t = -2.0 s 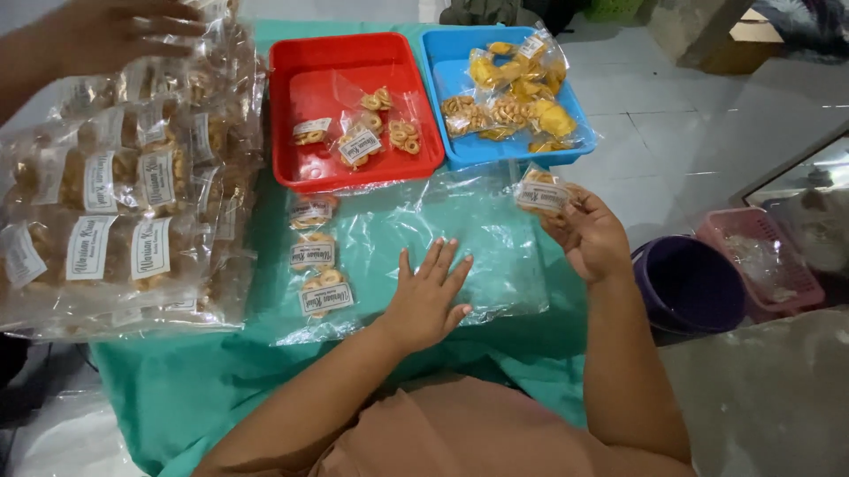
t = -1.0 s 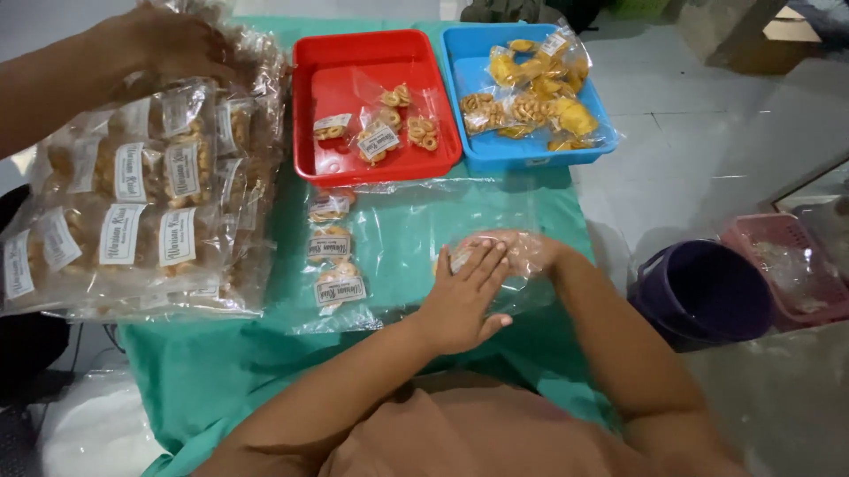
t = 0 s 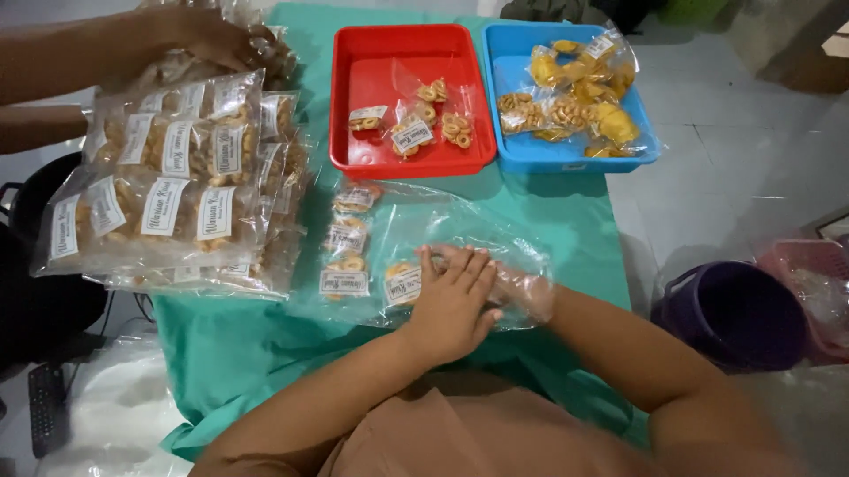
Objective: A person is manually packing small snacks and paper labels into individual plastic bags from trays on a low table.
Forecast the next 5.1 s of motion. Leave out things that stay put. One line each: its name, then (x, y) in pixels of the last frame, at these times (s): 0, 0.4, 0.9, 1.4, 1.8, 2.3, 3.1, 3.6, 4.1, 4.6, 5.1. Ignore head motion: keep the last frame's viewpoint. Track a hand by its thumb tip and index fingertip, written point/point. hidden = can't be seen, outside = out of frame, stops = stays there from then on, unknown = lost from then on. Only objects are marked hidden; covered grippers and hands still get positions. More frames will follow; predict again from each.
small labelled packet of ring snacks: (403, 282) (433, 258) (421, 292) (424, 289) (445, 292) (402, 306) (391, 310) (400, 310) (392, 312) stops
large clear plastic bag: (431, 258) (464, 259) (472, 263) (488, 269) (497, 274) (486, 280) (479, 288) stops
small labelled packet of ring snacks: (344, 277) (344, 277) (378, 277) (393, 274) (392, 280) (378, 280) (374, 279) (373, 270) (373, 275) (372, 273) (372, 268)
left hand: (500, 312)/(494, 264) (499, 297)/(522, 259) (392, 294)/(370, 254) (406, 281)/(393, 249) (371, 278)/(368, 253) (338, 313)/(330, 314) (374, 309)/(371, 313) (373, 304)/(373, 307) stops
right hand: (454, 272)/(437, 248) (479, 271)/(459, 252) (447, 285)/(428, 270) (437, 281)/(425, 269) (478, 289)/(466, 278) (434, 301)/(427, 283) (429, 287)/(395, 281) (431, 311)/(401, 287) (410, 279)/(385, 268) (399, 289)/(376, 274) (411, 284)/(386, 257)

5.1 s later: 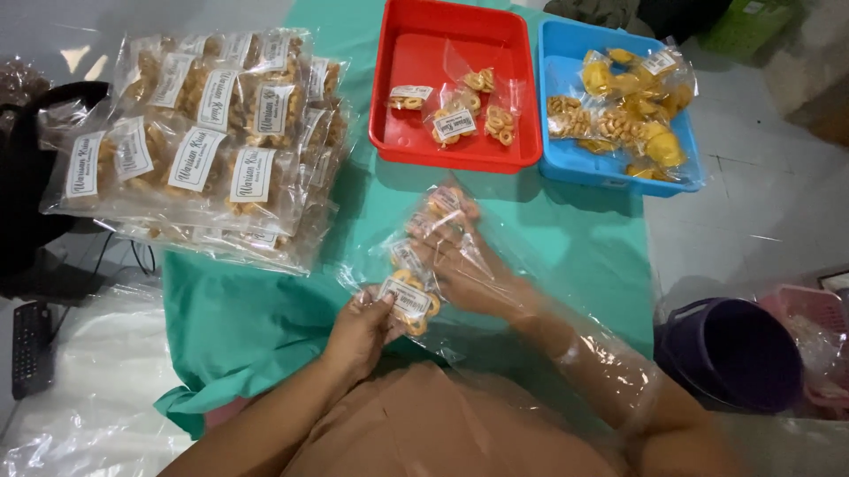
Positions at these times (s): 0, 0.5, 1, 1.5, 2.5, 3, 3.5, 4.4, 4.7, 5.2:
small labelled packet of ring snacks: (407, 302) (395, 296) (385, 289) (379, 281) (366, 274) (368, 275) (365, 278) hidden hidden hidden
large clear plastic bag: (501, 297) (497, 301) (495, 301) (493, 301) (491, 296) stops
small labelled packet of ring snacks: (409, 258) (412, 258) (404, 259) (403, 257) (398, 253) (395, 255) (391, 257) (406, 262) hidden hidden
left hand: (391, 293)/(392, 292) (388, 290)/(390, 290) (382, 289)/(390, 289) (380, 288)/(381, 302) (382, 291)/(395, 297) (384, 296)/(395, 302) (396, 312)/(386, 338) (408, 283)/(406, 239) (405, 287)/(414, 249) (408, 284)/(412, 234)
right hand: (434, 280)/(413, 247) (417, 317)/(414, 299) (405, 315)/(407, 300) (426, 296)/(418, 279) (440, 273)/(432, 260) (431, 283)/(422, 270) (430, 279)/(427, 263) (429, 269)/(418, 240) (443, 260)/(437, 225) (442, 292)/(427, 256)

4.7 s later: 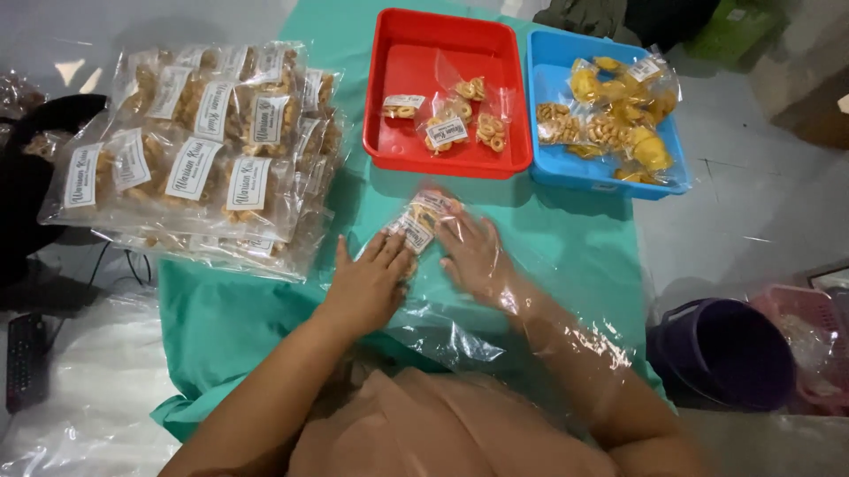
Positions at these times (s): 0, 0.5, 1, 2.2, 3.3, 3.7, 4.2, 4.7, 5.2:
large clear plastic bag: (480, 291) (483, 293) (482, 279) (490, 258) (480, 257) stops
left hand: (401, 289)/(409, 251) (404, 285)/(407, 236) (398, 281)/(402, 244) (427, 266)/(432, 230) (455, 257)/(439, 207) (467, 278)/(452, 230) stops
right hand: (438, 262)/(432, 227) (438, 293)/(423, 258) (476, 309)/(456, 278) (548, 268)/(538, 244) (619, 237)/(606, 223) (614, 235)/(600, 223) (612, 238)/(597, 227) (613, 237)/(597, 228) (564, 223)/(574, 186)

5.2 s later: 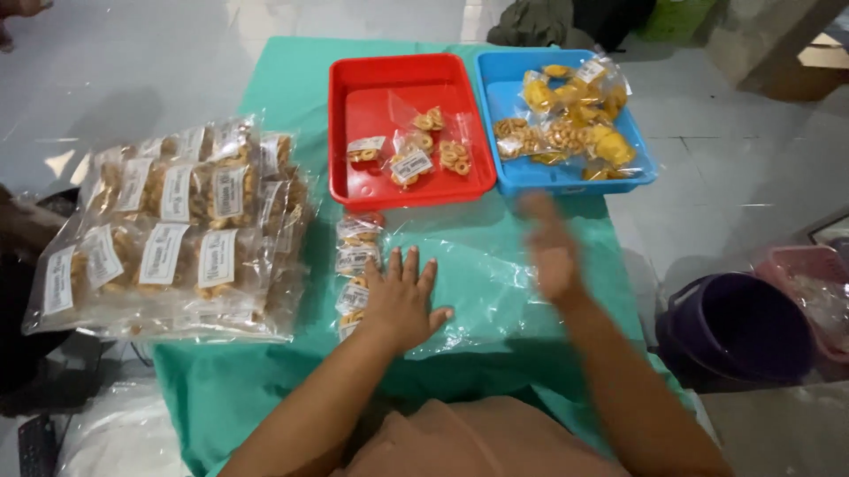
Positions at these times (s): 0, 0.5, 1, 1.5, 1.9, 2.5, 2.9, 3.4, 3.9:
small labelled packet of ring snacks: (427, 121) (427, 121) (427, 121) (427, 121) (427, 121) (422, 122) (422, 149) (454, 147) (482, 164)
left hand: (452, 307)/(429, 264) (449, 308)/(430, 263) (448, 310)/(428, 266) (450, 309)/(432, 263) (448, 303)/(430, 254) (449, 309)/(431, 259) (448, 307)/(430, 258) (448, 307)/(428, 252) (433, 296)/(418, 243)
right hand: (532, 234)/(533, 196) (469, 258)/(465, 235) (411, 261)/(407, 228) (504, 232)/(507, 212) (447, 166)/(455, 137) (414, 164)/(418, 147) (435, 171)/(434, 168) (487, 132)/(485, 130) (529, 151)/(527, 154)

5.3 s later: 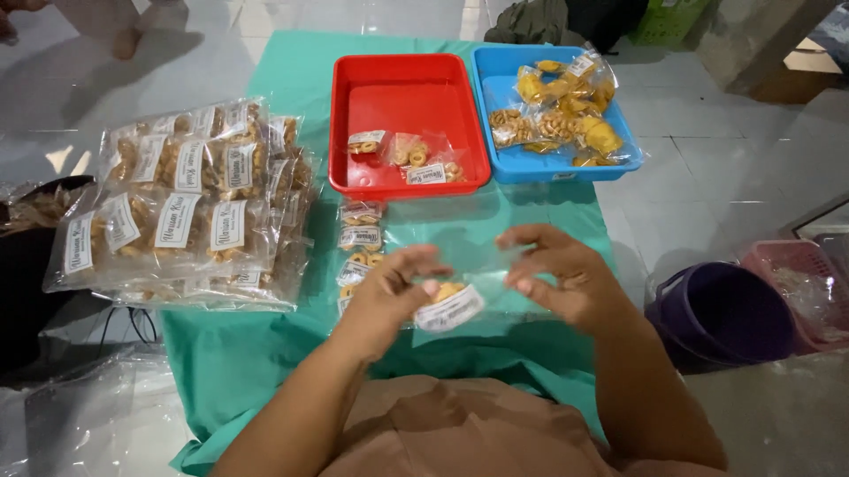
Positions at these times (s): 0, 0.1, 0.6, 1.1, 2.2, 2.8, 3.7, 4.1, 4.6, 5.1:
small labelled packet of ring snacks: (448, 303) (449, 288) (481, 294) (452, 276) (430, 277) (443, 285) (444, 290) (439, 290) (437, 288) (461, 332)
left hand: (434, 287)/(436, 253) (420, 278)/(425, 243) (437, 285)/(456, 261) (442, 290)/(441, 270) (410, 284)/(415, 261) (440, 309)/(432, 265) (440, 299)/(438, 266) (427, 288)/(430, 267) (413, 276)/(427, 268) (439, 315)/(446, 290)
right hand: (519, 281)/(508, 284) (518, 273)/(512, 272) (529, 251)/(523, 251) (533, 255)/(525, 253) (560, 307)/(530, 254) (539, 329)/(496, 287) (540, 336)/(493, 295) (541, 334)/(492, 291) (542, 317)/(497, 280) (564, 321)/(522, 318)

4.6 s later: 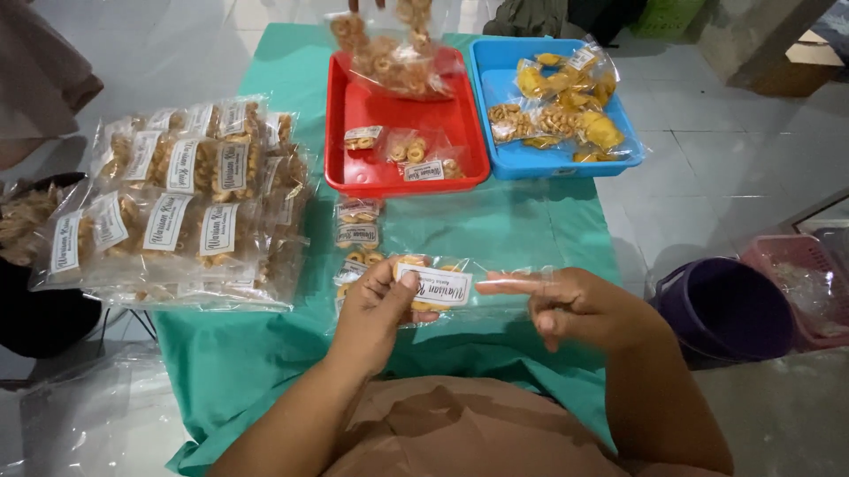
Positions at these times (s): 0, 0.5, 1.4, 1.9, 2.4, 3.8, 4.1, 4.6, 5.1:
small labelled packet of ring snacks: (434, 285) (457, 328) (505, 326) hidden hidden (515, 311) (488, 304) (488, 299) (485, 297)
green tablecloth: (409, 232) (409, 232) (409, 232) (417, 251) (422, 257) (428, 254) stops
left hand: (410, 272)/(424, 264) (436, 313)/(443, 287) (465, 340)/(473, 320) (340, 406)/(338, 401) (332, 403)/(331, 397) (503, 315)/(507, 293) (471, 284)/(487, 285) (466, 283)/(488, 283) (454, 279)/(470, 290)
right hand: (540, 314)/(495, 276) (562, 319)/(520, 316) (543, 301)/(534, 292) (571, 408)/(581, 403) (713, 352)/(701, 332) (527, 265)/(525, 273) (507, 284)/(530, 261) (510, 283)/(505, 258) (511, 284)/(506, 282)

